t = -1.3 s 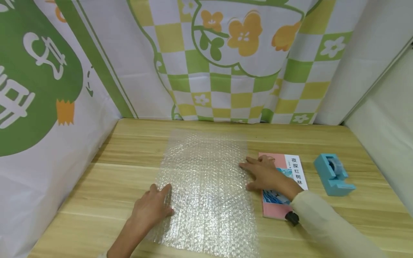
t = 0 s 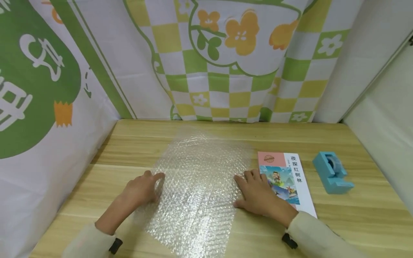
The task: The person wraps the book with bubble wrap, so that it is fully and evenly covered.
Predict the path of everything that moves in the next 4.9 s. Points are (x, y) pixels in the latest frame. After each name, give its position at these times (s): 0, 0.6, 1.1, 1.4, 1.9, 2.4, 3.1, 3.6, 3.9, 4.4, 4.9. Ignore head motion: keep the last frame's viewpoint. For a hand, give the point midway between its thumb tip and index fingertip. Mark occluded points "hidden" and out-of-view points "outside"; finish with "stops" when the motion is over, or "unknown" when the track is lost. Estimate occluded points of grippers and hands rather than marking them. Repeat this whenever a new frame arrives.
pink and white book: (285, 185) (285, 185) (285, 185) (285, 185) (285, 185) (285, 185) (285, 184) (288, 184) (288, 184) (291, 183) (277, 176)
left hand: (164, 187) (161, 180) (161, 174) (183, 173) (237, 177) (263, 179) (273, 183) (268, 179) (272, 181) (275, 181) (260, 173)
right hand: (236, 189) (231, 194) (232, 191) (256, 184) (294, 179) (306, 181) (300, 187) (303, 187) (303, 188) (303, 187) (292, 179)

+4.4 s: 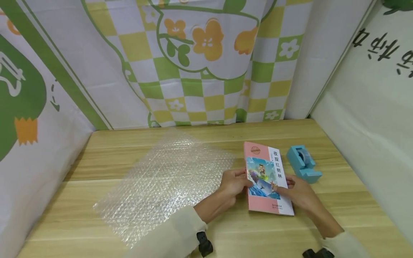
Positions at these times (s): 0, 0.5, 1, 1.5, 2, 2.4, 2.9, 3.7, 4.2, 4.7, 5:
pink and white book: (268, 178) (254, 173) (221, 170) (192, 170) (176, 173) stops
left hand: (253, 178) (238, 172) (204, 170) (176, 173) (162, 176) (161, 178) (161, 181) (164, 177) stops
right hand: (278, 181) (268, 174) (239, 171) (210, 170) (195, 172) (192, 174) (193, 172) (202, 172) (191, 198) (173, 251) (172, 255)

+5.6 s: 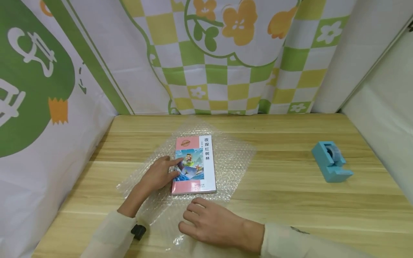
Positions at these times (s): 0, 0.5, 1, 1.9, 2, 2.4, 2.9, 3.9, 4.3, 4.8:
clear bubble wrap sheet: (190, 179) (190, 171) (190, 168) stops
left hand: (184, 165) (183, 165) (178, 162) (174, 158) (175, 158) (182, 163) (183, 167) stops
right hand: (189, 224) (192, 194) (193, 163) (197, 156) (198, 157) (197, 158) (197, 156) (203, 123) (201, 121) (197, 132)

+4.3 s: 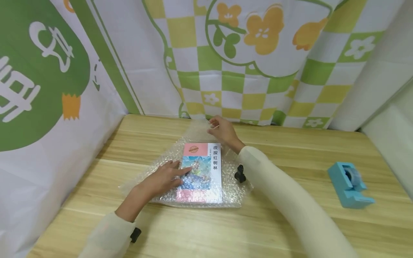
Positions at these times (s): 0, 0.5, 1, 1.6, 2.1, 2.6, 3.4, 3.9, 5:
clear bubble wrap sheet: (196, 172) (196, 173) (196, 174) (196, 176) (197, 175) (197, 176) (210, 177) (214, 177) (214, 176)
left hand: (191, 174) (190, 174) (190, 174) (190, 174) (154, 166) (143, 174) (181, 163) (205, 170) (211, 189)
right hand: (212, 127) (208, 139) (208, 153) (203, 168) (202, 169) (203, 169) (203, 169) (204, 167) (216, 158)

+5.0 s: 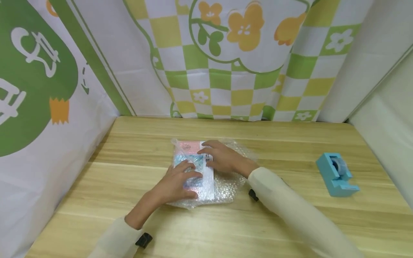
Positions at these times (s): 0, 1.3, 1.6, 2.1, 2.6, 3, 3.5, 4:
clear bubble wrap sheet: (205, 173) (206, 173) (203, 172) (198, 173) (197, 174) (196, 173) stops
left hand: (203, 186) (204, 186) (204, 186) (203, 187) (203, 187) (203, 186) (196, 183) (190, 177)
right hand: (207, 156) (246, 147) (230, 143) (209, 147) (203, 148) (198, 158) (193, 162) (191, 164)

